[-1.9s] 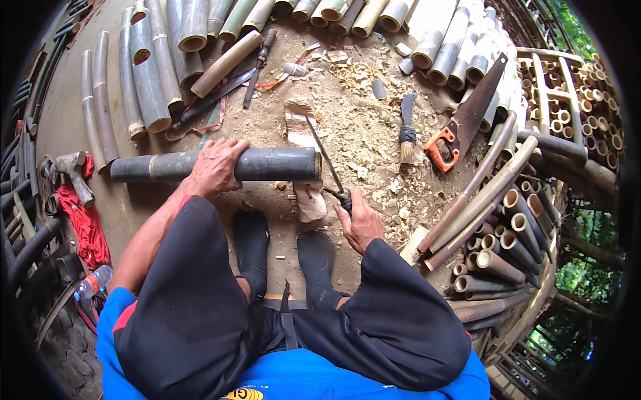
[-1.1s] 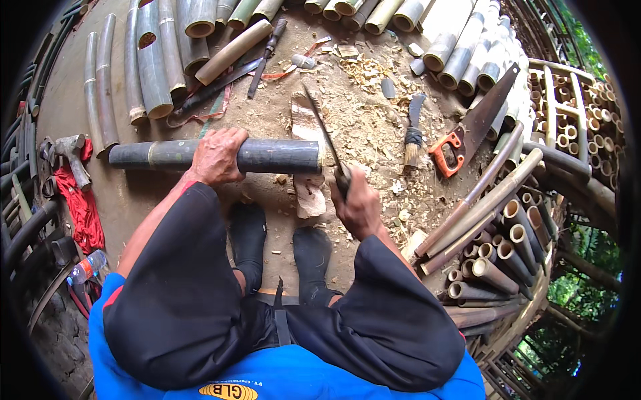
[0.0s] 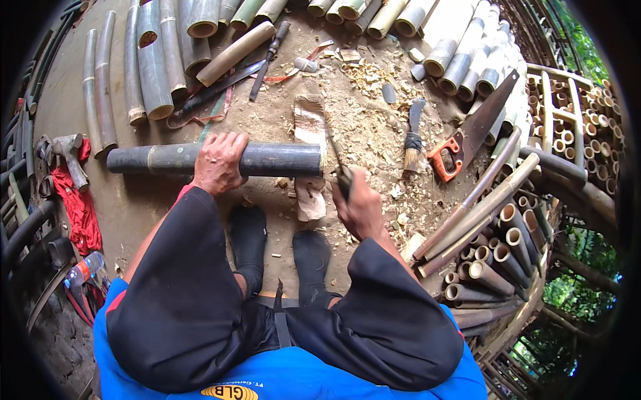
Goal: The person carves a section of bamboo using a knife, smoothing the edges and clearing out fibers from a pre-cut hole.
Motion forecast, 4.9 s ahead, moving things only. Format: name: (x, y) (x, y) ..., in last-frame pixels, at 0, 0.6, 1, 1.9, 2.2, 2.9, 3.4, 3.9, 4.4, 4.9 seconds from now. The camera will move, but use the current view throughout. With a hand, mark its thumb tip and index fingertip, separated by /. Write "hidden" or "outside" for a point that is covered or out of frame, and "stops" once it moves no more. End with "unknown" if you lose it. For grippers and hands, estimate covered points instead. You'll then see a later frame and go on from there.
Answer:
long machete with black wrapped handle: (334, 145) (335, 154) (328, 143) (307, 140) (335, 153) (312, 143) (315, 139) (332, 146) (334, 149) (315, 141)
left hand: (241, 169)/(245, 142) (238, 165)/(239, 139) (239, 181)/(238, 142) (234, 172)/(235, 152) (239, 172)/(238, 147) (240, 182)/(238, 154) (241, 174)/(239, 152) (244, 172)/(242, 152) (240, 171)/(242, 152) (237, 165)/(241, 144)

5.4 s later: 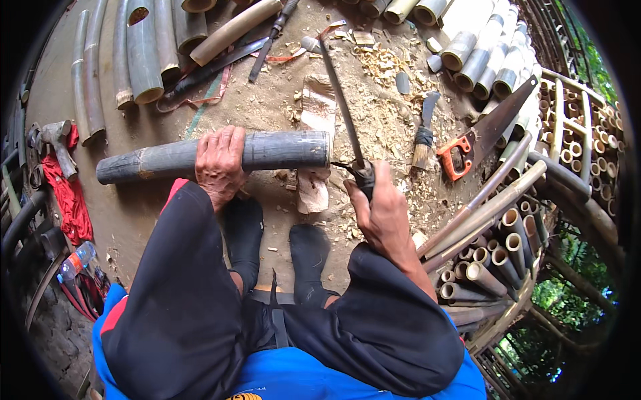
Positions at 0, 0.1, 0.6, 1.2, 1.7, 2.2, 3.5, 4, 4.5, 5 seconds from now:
long machete with black wrapped handle: (349, 125) (369, 139) (362, 140) (345, 142) (330, 130) (341, 123) (344, 119) (345, 139) stops
left hand: (245, 157)/(242, 128) (248, 157)/(243, 127) (242, 172)/(243, 136) (238, 160)/(242, 135) (234, 158)/(238, 136) (239, 158)/(241, 129) (239, 173)/(238, 135) (242, 169)/(242, 139) (239, 162)/(244, 139) (240, 160)/(240, 133)
right hand: (352, 185)/(368, 171) (349, 187)/(367, 167) (349, 187)/(370, 167) (353, 173)/(364, 163) (343, 183)/(357, 160) (348, 184)/(365, 167) (348, 182)/(366, 158) (344, 181)/(362, 162) (355, 181)/(367, 171) (356, 186)/(368, 170)

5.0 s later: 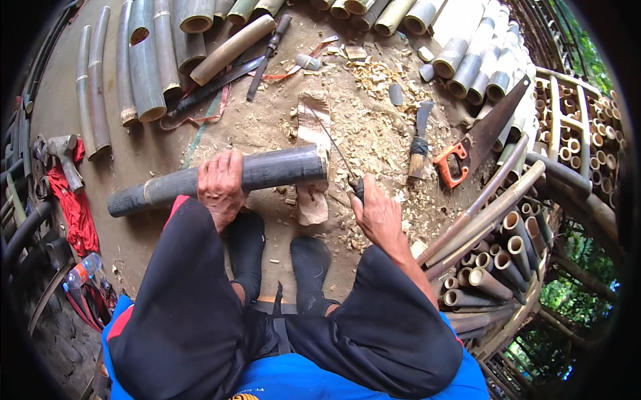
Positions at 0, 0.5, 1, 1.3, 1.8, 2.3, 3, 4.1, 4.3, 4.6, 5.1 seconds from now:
dark bamboo tube: (219, 178) (240, 167) (211, 179) (211, 179) (238, 146) (362, 122) (330, 189) (334, 195) stops
long machete with black wrapped handle: (340, 155) (393, 193) (392, 169) (386, 144) (427, 224) stops
pale wooden block: (314, 157) (314, 157) (314, 157) (314, 157) (314, 157) (338, 126) (327, 126) (348, 126) stops
left hand: (241, 177)/(240, 151) (248, 174)/(243, 147) (168, 126)/(178, 88) (216, 160)/(228, 109) (225, 161)/(227, 115) (409, 60)/(364, 25) (348, 196)/(333, 182) (339, 222)/(330, 209) stops
right hand: (353, 198)/(364, 182) (371, 229)/(398, 214) (376, 208)/(399, 188) (374, 183)/(399, 167) (383, 218)/(417, 215) (347, 158)/(351, 133) (376, 154)/(373, 118) (321, 175)/(355, 165) stops

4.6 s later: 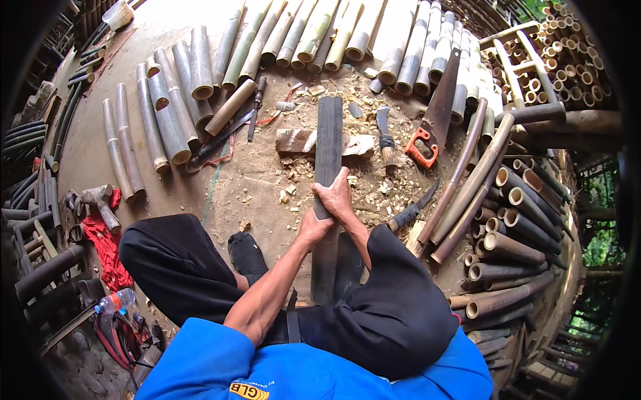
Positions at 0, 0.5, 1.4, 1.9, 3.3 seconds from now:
dark bamboo tube: (327, 200) (325, 201) (326, 201) (327, 191) (328, 187)
curved knife with wooden handle: (386, 138) (386, 138) (386, 138) (384, 140) (359, 132)
left hand: (339, 219)/(333, 213) (336, 220)/(330, 214) (305, 172)/(302, 174) (337, 102)/(328, 103) (342, 110)/(327, 109)
right hand: (314, 185)/(339, 171) (312, 186)/(337, 173) (379, 155)/(393, 149) (378, 147)/(394, 138) (362, 120)/(350, 124)

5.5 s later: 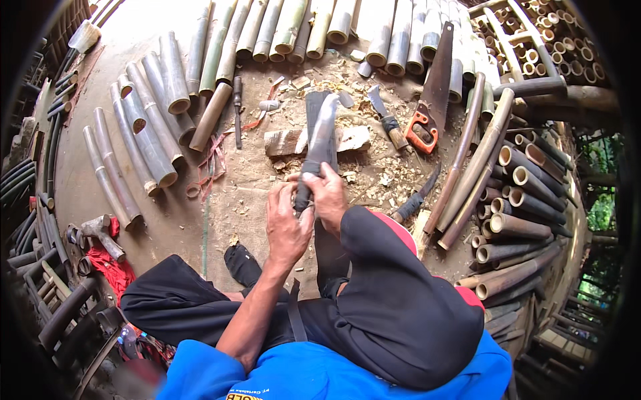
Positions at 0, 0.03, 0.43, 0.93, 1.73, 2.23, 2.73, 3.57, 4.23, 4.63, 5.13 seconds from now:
straight knife with black handle: (317, 150) (326, 150) (294, 125) (275, 111) (291, 139) (296, 138) (296, 140) (298, 138) (289, 142) (320, 123) (299, 182)
frayed wooden club: (421, 232) (421, 232) (421, 232) (421, 232) (403, 125) (399, 129) (350, 125) (389, 67) (351, 109) (429, 121) (409, 142)
left hand: (299, 201)/(289, 184) (306, 200)/(297, 182) (313, 161)/(312, 154) (281, 128)/(282, 123) (282, 140)/(263, 141) (284, 141)/(266, 141) (282, 142)/(266, 141) (285, 143)/(267, 140) (283, 153)/(264, 155) (291, 125)/(282, 121) (277, 189)/(269, 180)
right hand: (294, 180)/(292, 174) (306, 177)/(303, 171) (365, 199)/(369, 177) (384, 193)/(389, 170) (393, 169)/(398, 138) (389, 177)/(395, 138) (369, 147)/(372, 119) (365, 107)/(388, 75) (368, 156)/(379, 113) (414, 156)/(416, 142) (395, 177)/(401, 163)

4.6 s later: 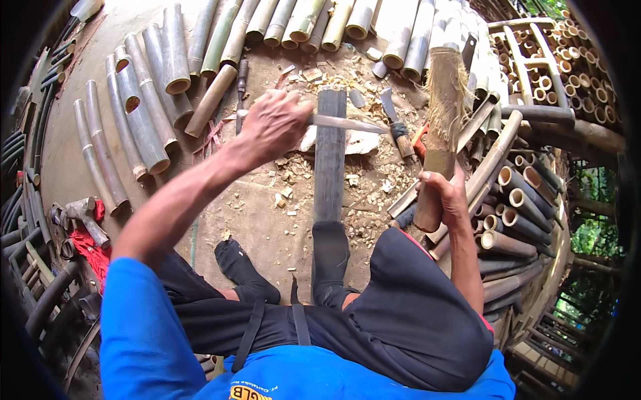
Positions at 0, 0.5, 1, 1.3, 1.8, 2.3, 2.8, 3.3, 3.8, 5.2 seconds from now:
straight knife with black handle: (329, 121) (299, 179) (297, 176) (292, 174) (296, 173) (293, 171) (290, 170) (289, 168) (295, 195) (300, 134)
frayed wooden club: (441, 135) (414, 153) (399, 151) (332, 213) (354, 220) (354, 242) (327, 244) (326, 199) (328, 214) (335, 125)
left hand: (301, 121)/(292, 116) (277, 186)/(269, 176) (276, 182)/(270, 172) (265, 174)/(266, 172) (266, 172)/(267, 171) (268, 168)/(267, 167) (268, 166)/(267, 167) (264, 167)/(263, 166) (283, 201)/(283, 187) (295, 142)/(270, 136)
right hand: (426, 173)/(428, 157) (402, 189)/(408, 175) (389, 197)/(401, 171) (382, 217)/(379, 189) (381, 176)/(379, 166) (378, 187)/(373, 178) (378, 191)/(375, 184) (374, 181)/(371, 170) (382, 209)/(375, 189) (370, 149)/(379, 118)

